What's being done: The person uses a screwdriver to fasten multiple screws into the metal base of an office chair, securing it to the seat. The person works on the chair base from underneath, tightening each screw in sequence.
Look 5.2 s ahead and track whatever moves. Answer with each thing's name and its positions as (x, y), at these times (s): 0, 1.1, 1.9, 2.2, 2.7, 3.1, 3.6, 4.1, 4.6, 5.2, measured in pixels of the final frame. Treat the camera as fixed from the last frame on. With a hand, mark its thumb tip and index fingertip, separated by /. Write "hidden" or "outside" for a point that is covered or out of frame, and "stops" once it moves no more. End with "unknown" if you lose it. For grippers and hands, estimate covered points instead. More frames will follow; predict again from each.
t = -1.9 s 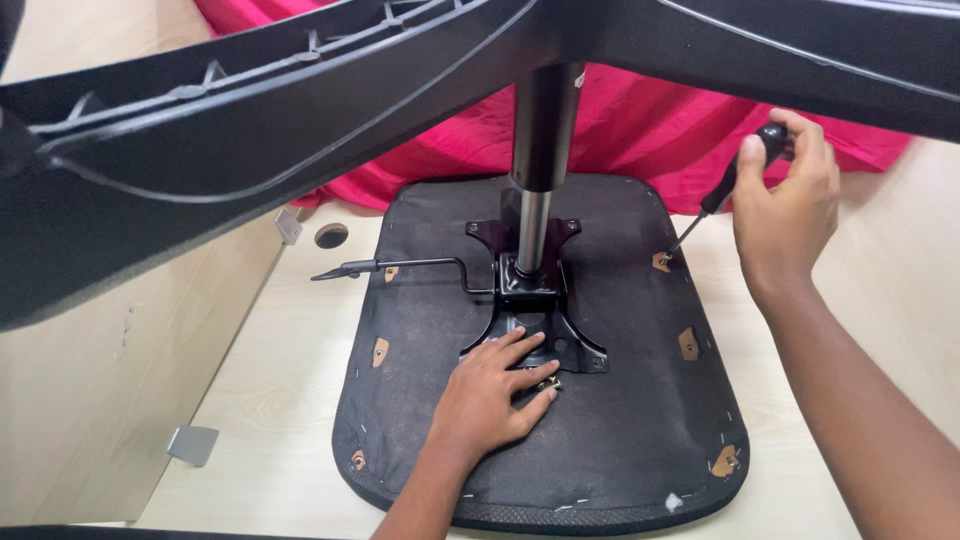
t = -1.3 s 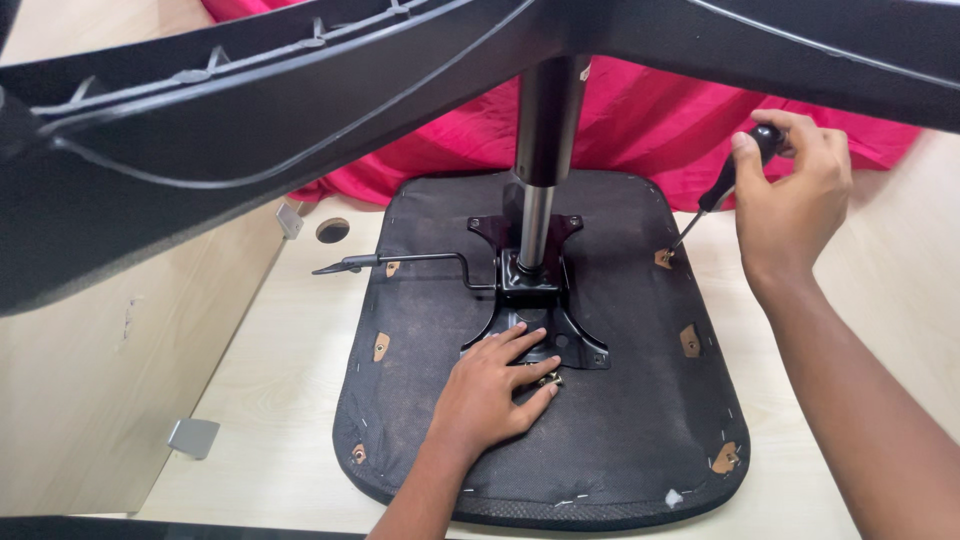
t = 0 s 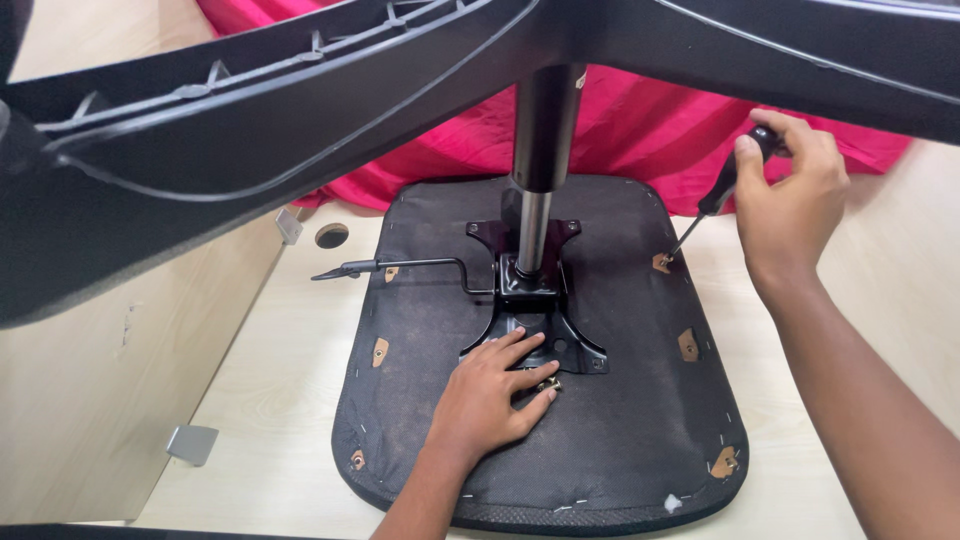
black-handled screwdriver: (722, 192) (729, 198) (701, 233) (641, 283) (643, 320) (652, 378) (658, 414) hidden hidden (692, 389)
brass screw: (667, 260) (671, 258) (592, 293) (550, 344) hidden hidden hidden hidden hidden hidden
brass screw: hidden hidden hidden hidden (550, 382) (550, 382) (550, 382) (550, 383) (566, 367) (599, 337)
left hand: (551, 393)/(553, 370) (551, 392)/(554, 370) (552, 384)/(537, 324) (553, 380)/(535, 332) (523, 349)/(509, 345) (536, 364)/(513, 366) (498, 349)/(504, 341) (500, 377)/(503, 364) (558, 372)/(544, 362) (597, 346)/(589, 336)
right hand: (742, 139)/(756, 114) (751, 172)/(762, 141) (756, 193)/(776, 164) (699, 242)/(702, 219) (705, 257)/(699, 242) (581, 316)/(598, 272) (576, 331)/(570, 309) (556, 393)/(567, 370) (568, 371)/(571, 352) (609, 329)/(606, 320)

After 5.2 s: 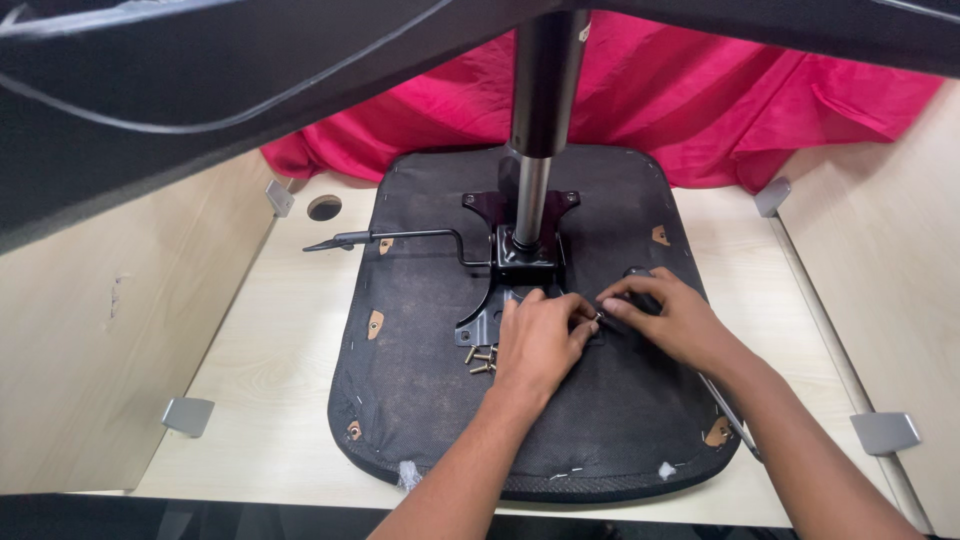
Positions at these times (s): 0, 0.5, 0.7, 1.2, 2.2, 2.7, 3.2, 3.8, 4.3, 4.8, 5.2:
black-handled screwdriver: (693, 368) (687, 361) (680, 350) (667, 289) (656, 263) (657, 266) (654, 267) (641, 272) (640, 270) (639, 272) (648, 278)
brass screw: (598, 316) (597, 330) (596, 330) (598, 333) stops
left hand: (596, 326)/(588, 316) (598, 336)/(591, 326) (599, 338)/(591, 325) (606, 339)/(596, 333) (604, 346)/(599, 334) stops
right hand: (609, 308)/(606, 300) (634, 276)/(624, 262) (639, 264)/(625, 245) (654, 211)/(662, 184) (659, 207)/(699, 179) (657, 218)/(702, 191) (644, 225)/(692, 196) (657, 217)/(663, 193) (642, 219)/(666, 198) (650, 218)/(659, 198) (633, 220)/(680, 219)

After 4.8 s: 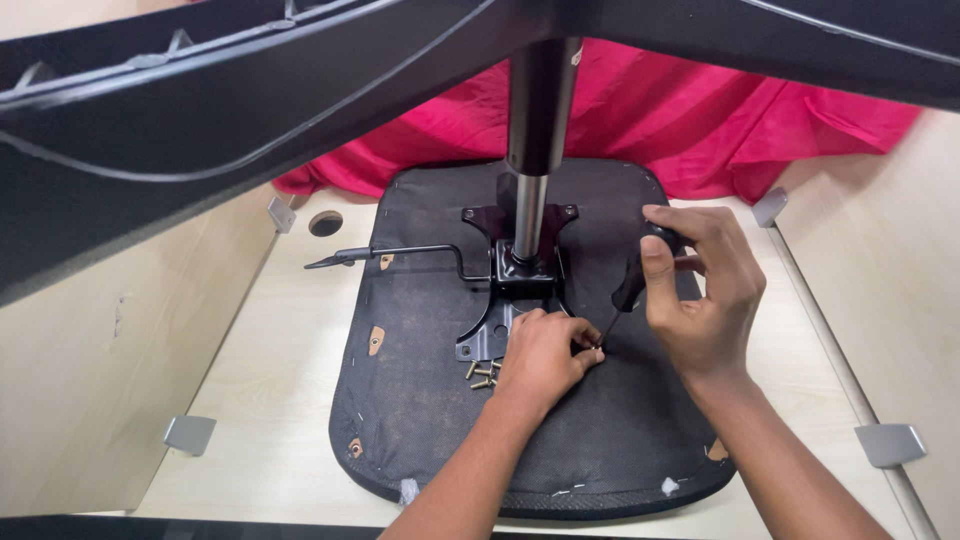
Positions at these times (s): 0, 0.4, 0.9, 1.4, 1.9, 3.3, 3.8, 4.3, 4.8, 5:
black-handled screwdriver: (633, 282) (643, 288) (630, 288) (635, 286) (660, 283) (676, 277) (682, 278) (672, 356) (660, 391) (659, 390)
right hand: (643, 229)/(651, 210) (627, 231)/(673, 229) (634, 237)/(648, 220) (674, 238)/(665, 225) (672, 225)/(687, 219) (711, 204)/(717, 207) (735, 205)/(726, 210) (678, 235)/(658, 246) (616, 302)/(617, 299) (615, 304)/(616, 299)

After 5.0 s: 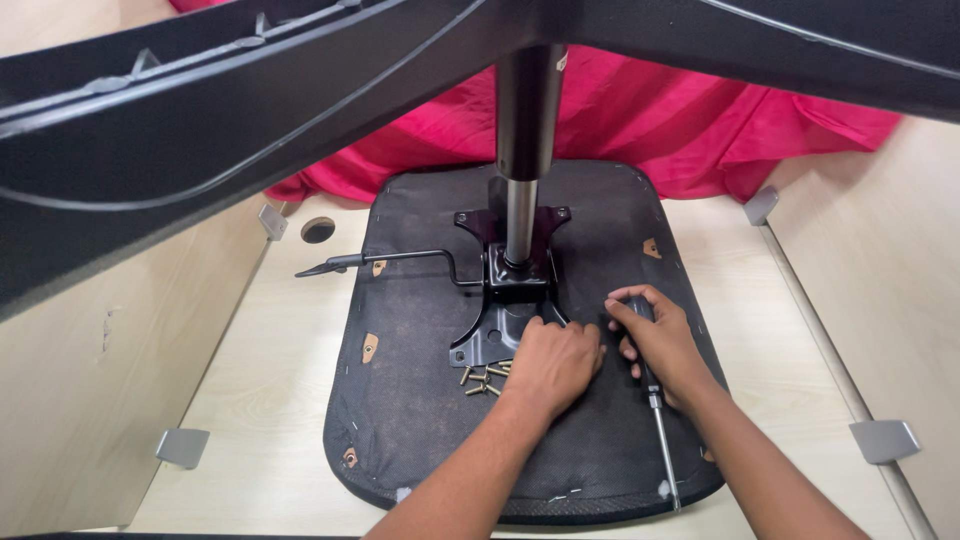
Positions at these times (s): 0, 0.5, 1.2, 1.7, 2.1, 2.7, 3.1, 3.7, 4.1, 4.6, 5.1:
black-handled screwdriver: (654, 393) (655, 367) (674, 280) (668, 283) (651, 285) (645, 289) (643, 288) (630, 292) (629, 297) (626, 296) (618, 296)
left hand: (605, 347)/(581, 348) (603, 362)/(577, 345) (596, 358)/(593, 344) (597, 357)/(591, 344) (598, 362)/(591, 344) (597, 356)/(587, 346) (601, 358)/(580, 350) (593, 361)/(589, 351) (599, 365)/(586, 350) (602, 370)/(584, 349) (592, 363)/(583, 348)
right hand: (609, 307)/(609, 302) (671, 278)/(664, 270) (712, 207)/(726, 212) (704, 212)/(718, 219) (664, 228)/(683, 212) (665, 231)/(674, 197) (694, 232)/(675, 209) (653, 249)/(653, 220) (645, 250)/(650, 227) (619, 261)/(646, 231) (616, 264)/(629, 231)

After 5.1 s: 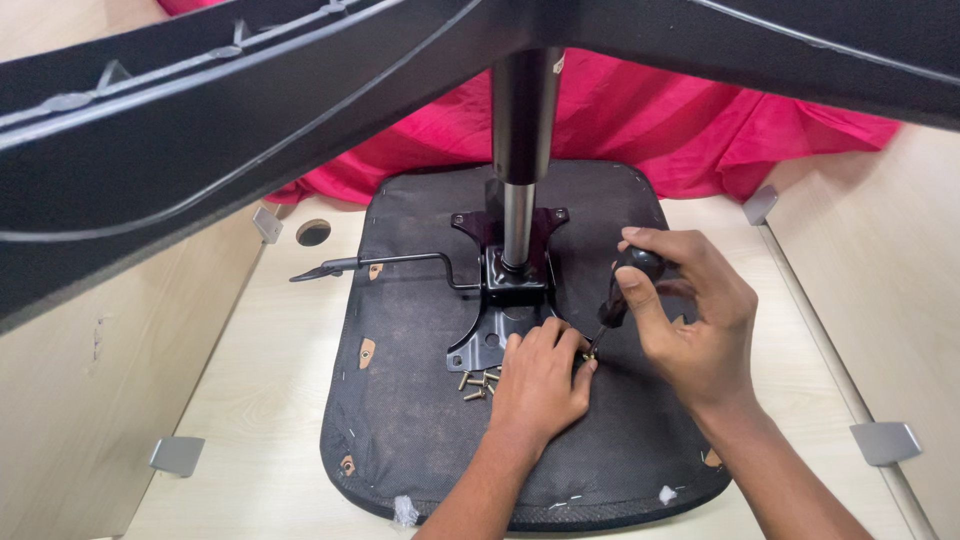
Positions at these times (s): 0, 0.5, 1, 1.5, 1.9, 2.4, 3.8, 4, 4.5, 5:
left hand: (592, 366)/(583, 351) (587, 372)/(578, 335) (586, 368)/(578, 329) (578, 367)/(573, 328) (578, 366)/(573, 331) (578, 365)/(573, 331) (579, 367)/(576, 339) (576, 367)/(576, 339) (584, 370)/(580, 347) (584, 368)/(580, 348)
right hand: (616, 268)/(629, 235) (635, 255)/(650, 228) (632, 256)/(654, 235) (648, 248)/(644, 222) (632, 259)/(645, 232) (659, 259)/(645, 226) (640, 255)/(646, 226) (664, 260)/(648, 224) (647, 254)/(640, 227) (618, 256)/(640, 237)

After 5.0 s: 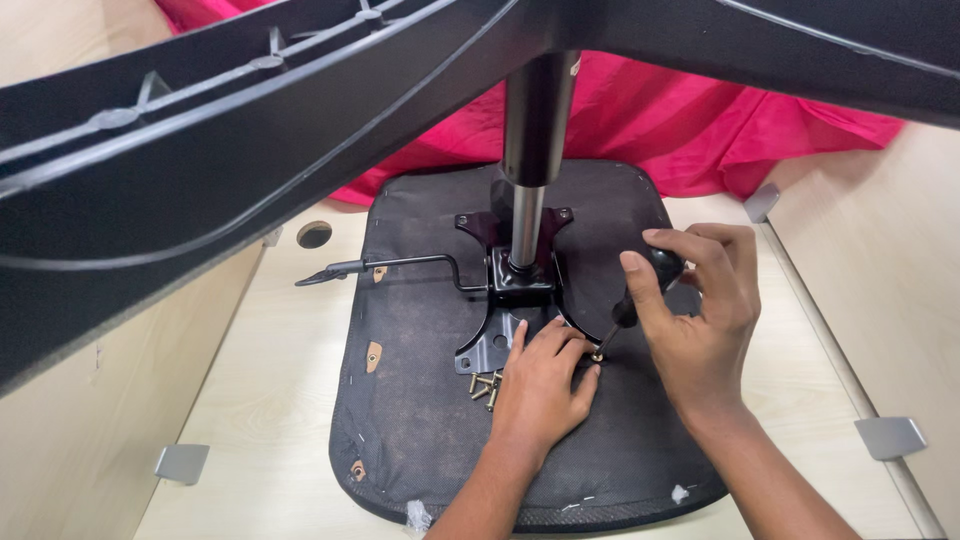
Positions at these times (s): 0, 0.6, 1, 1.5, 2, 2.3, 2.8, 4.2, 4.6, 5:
right hand: (629, 258)/(650, 239) (673, 264)/(657, 235) (676, 262)/(664, 236) (630, 254)/(642, 232) (632, 258)/(650, 239) (640, 255)/(645, 237) (638, 251)/(651, 238) (680, 266)/(676, 237) (695, 266)/(669, 238) (687, 260)/(679, 229)

